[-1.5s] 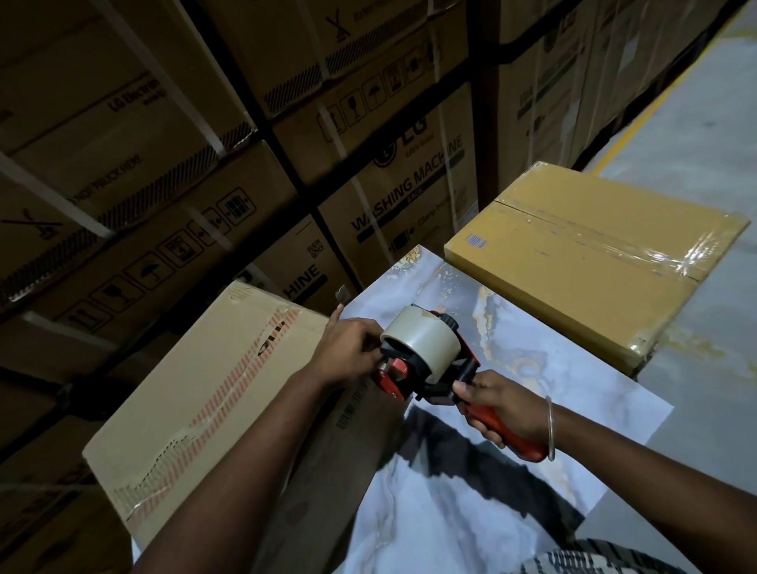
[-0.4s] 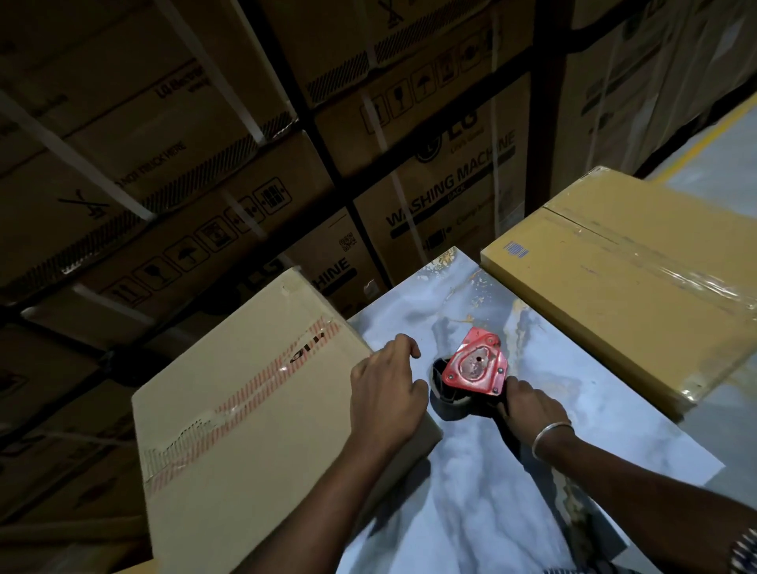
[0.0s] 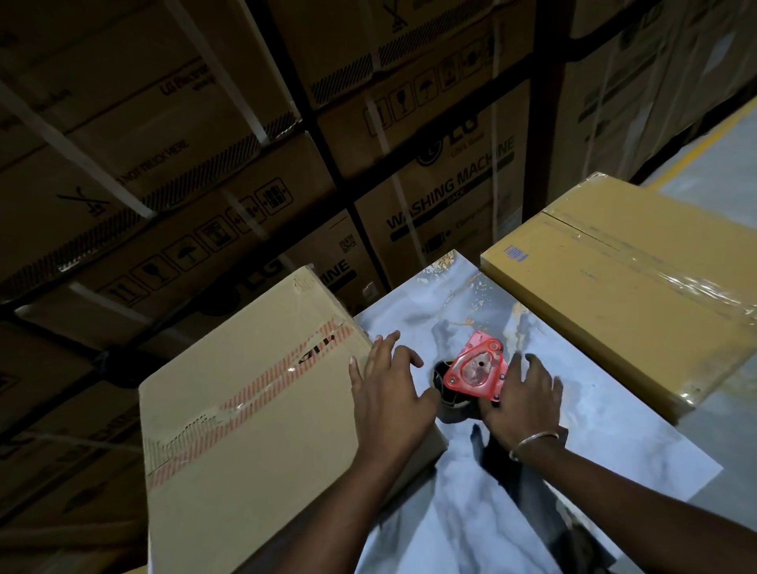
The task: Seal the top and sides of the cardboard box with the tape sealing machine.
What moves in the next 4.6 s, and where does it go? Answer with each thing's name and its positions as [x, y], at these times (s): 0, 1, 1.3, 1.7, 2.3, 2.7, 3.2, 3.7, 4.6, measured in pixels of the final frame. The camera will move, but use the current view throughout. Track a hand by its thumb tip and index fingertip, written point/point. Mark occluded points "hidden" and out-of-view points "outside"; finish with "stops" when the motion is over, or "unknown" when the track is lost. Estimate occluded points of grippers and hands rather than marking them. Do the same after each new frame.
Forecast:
tan cardboard box with red-striped tape: [272, 428] [266, 432] [280, 428] [283, 424] [294, 397] [300, 398] [303, 401] [303, 403] [294, 431]
left hand: [428, 394]/[420, 368] [352, 340]/[322, 314] [366, 361]/[339, 327] [332, 344]/[334, 325] [349, 298]/[325, 263] [345, 280]/[340, 283] [356, 291]/[340, 288] [354, 283]/[349, 285] [301, 414]/[300, 374]
right hand: [481, 396]/[515, 363] [393, 376]/[388, 349] [375, 328]/[378, 307] [331, 341]/[346, 308] [337, 323]/[352, 300] [335, 335]/[347, 305] [344, 343]/[340, 307] [342, 346]/[346, 319] [338, 354]/[348, 345]

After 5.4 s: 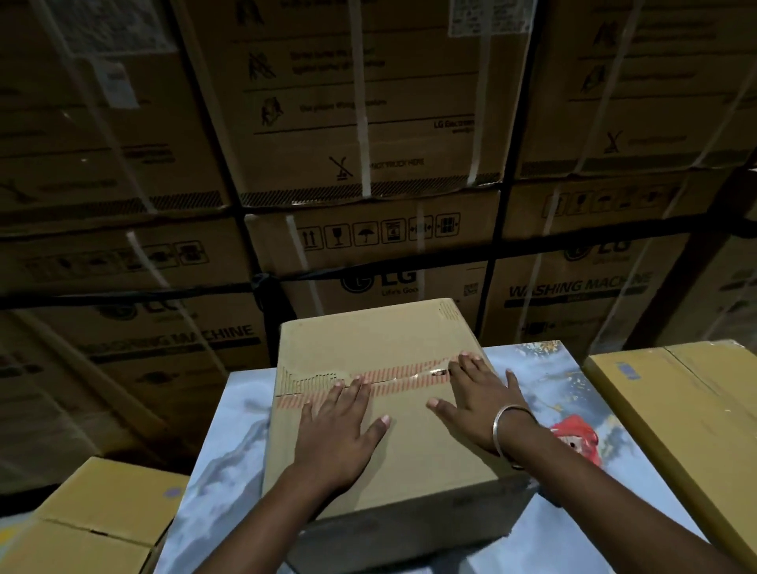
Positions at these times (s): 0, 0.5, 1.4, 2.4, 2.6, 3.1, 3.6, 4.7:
tan cardboard box with red-striped tape: [394, 426] [388, 430] [382, 441] [370, 454] [371, 452] [377, 441] [376, 430] [387, 416]
left hand: [384, 412]/[367, 375] [303, 422]/[274, 381] [246, 479]/[270, 449] [270, 553]/[256, 542] [273, 547]/[258, 543] [275, 551]/[262, 485] [266, 411]/[255, 390] [272, 336]/[267, 337]
right hand: [434, 393]/[453, 355] [388, 402]/[413, 364] [325, 441]/[343, 401] [279, 555]/[277, 475] [269, 557]/[275, 475] [285, 545]/[275, 474] [285, 446]/[296, 401] [299, 418]/[317, 376]

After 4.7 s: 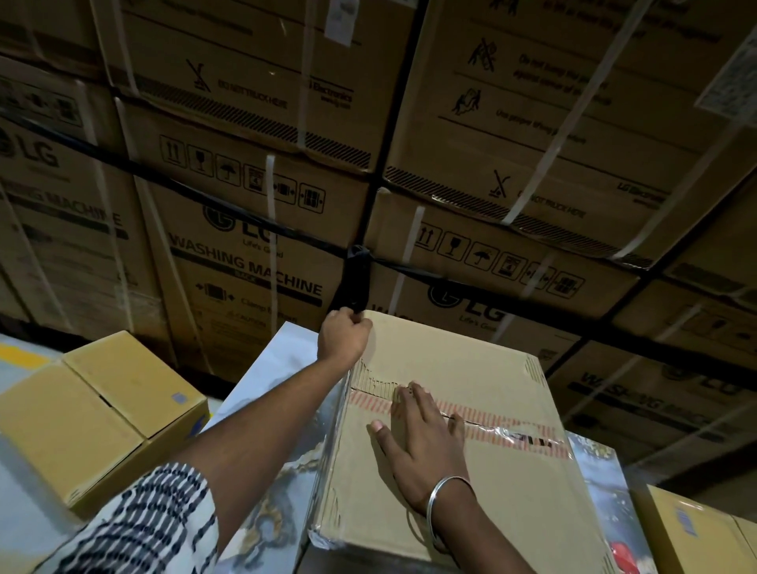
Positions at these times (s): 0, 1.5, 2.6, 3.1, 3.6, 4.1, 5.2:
tan cardboard box with red-striped tape: [455, 456] [384, 463] [407, 456] [699, 519] outside outside outside
left hand: [365, 317]/[355, 313] [254, 485]/[237, 470] [357, 386]/[319, 365] [662, 445]/[593, 407] outside outside outside
right hand: [379, 418]/[402, 381] [397, 413]/[412, 385] [494, 442]/[511, 465] outside outside outside outside

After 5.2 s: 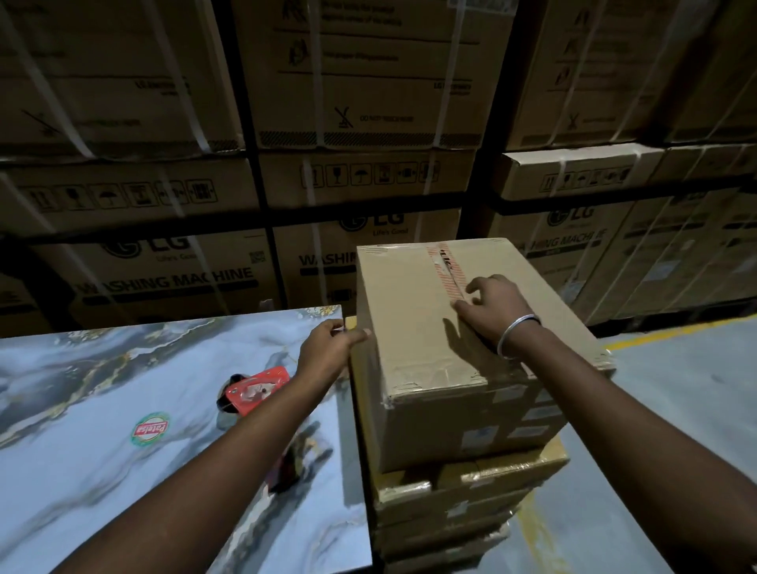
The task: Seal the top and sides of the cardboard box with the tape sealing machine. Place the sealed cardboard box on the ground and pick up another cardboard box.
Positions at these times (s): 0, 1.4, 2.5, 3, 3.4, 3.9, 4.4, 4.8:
tan cardboard box with red-striped tape: [467, 349] hidden hidden hidden hidden hidden hidden outside
left hand: [366, 332]/[351, 324] outside outside outside outside outside outside outside
right hand: [454, 302]/[470, 292] outside outside outside outside outside outside [27, 409]/[88, 411]

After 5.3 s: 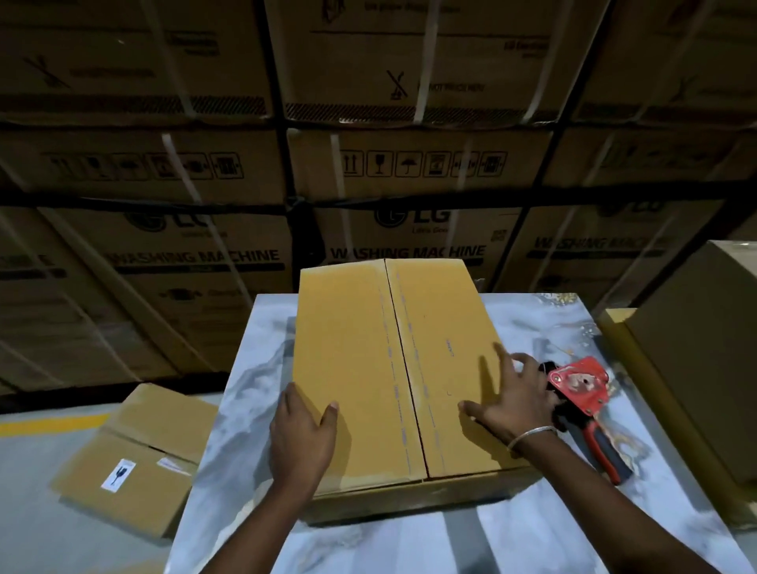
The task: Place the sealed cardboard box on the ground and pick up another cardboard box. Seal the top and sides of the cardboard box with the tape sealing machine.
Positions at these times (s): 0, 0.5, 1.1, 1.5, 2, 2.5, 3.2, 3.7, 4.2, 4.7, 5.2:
red and black tape dispenser: [582, 400] [582, 400] [577, 381] [577, 382] [559, 281] [467, 286] [481, 282] [470, 282] [450, 261] [438, 249] [428, 245]
yellow cardboard box with barcode sticker: [405, 385] [407, 388] [390, 394] [378, 404] [393, 417] [392, 421] [398, 411] stops
left hand: [330, 402]/[288, 382] [398, 360]/[373, 328] [413, 360]/[399, 329] [422, 366]/[405, 335] [433, 378]/[416, 346] [434, 381]/[420, 350] [402, 299]/[415, 320] [391, 295]/[406, 316] [395, 295]/[395, 299] [398, 261]/[399, 265] [384, 263]/[390, 268]
right hand: [457, 401]/[496, 347] [419, 393]/[430, 350] [567, 408]/[595, 411] [568, 419]/[581, 425] [530, 317]/[533, 324] [438, 318]/[431, 343] [445, 338]/[444, 352] [437, 346]/[446, 355] [428, 327]/[433, 343] [414, 317]/[427, 329] [403, 316]/[413, 320]

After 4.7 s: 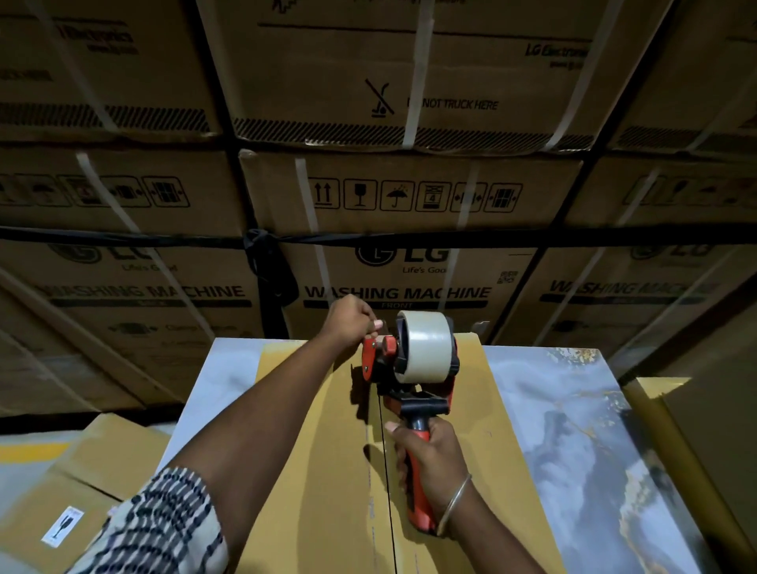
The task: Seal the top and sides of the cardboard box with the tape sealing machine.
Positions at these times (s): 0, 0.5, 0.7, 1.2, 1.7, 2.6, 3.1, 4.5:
red and black tape dispenser: [413, 376] [401, 363] [397, 362] [392, 366] [390, 367] [396, 423] [392, 391] [417, 463]
yellow cardboard box with barcode sticker: [384, 476] [384, 476] [384, 476] [384, 476] [384, 476] [404, 491] [402, 459] [393, 439]
left hand: [377, 322]/[379, 327] [361, 321]/[367, 331] [360, 320]/[364, 330] [364, 328]/[362, 336] [354, 338]/[352, 357] [367, 378]/[383, 358] [357, 357]/[368, 337] [379, 371]/[386, 342]
right hand: [385, 427]/[404, 439] [374, 416]/[387, 421] [372, 413]/[383, 419] [371, 426]/[384, 428] [371, 424]/[380, 426] [380, 498]/[395, 499] [389, 459]/[395, 455] [415, 558]/[410, 537]

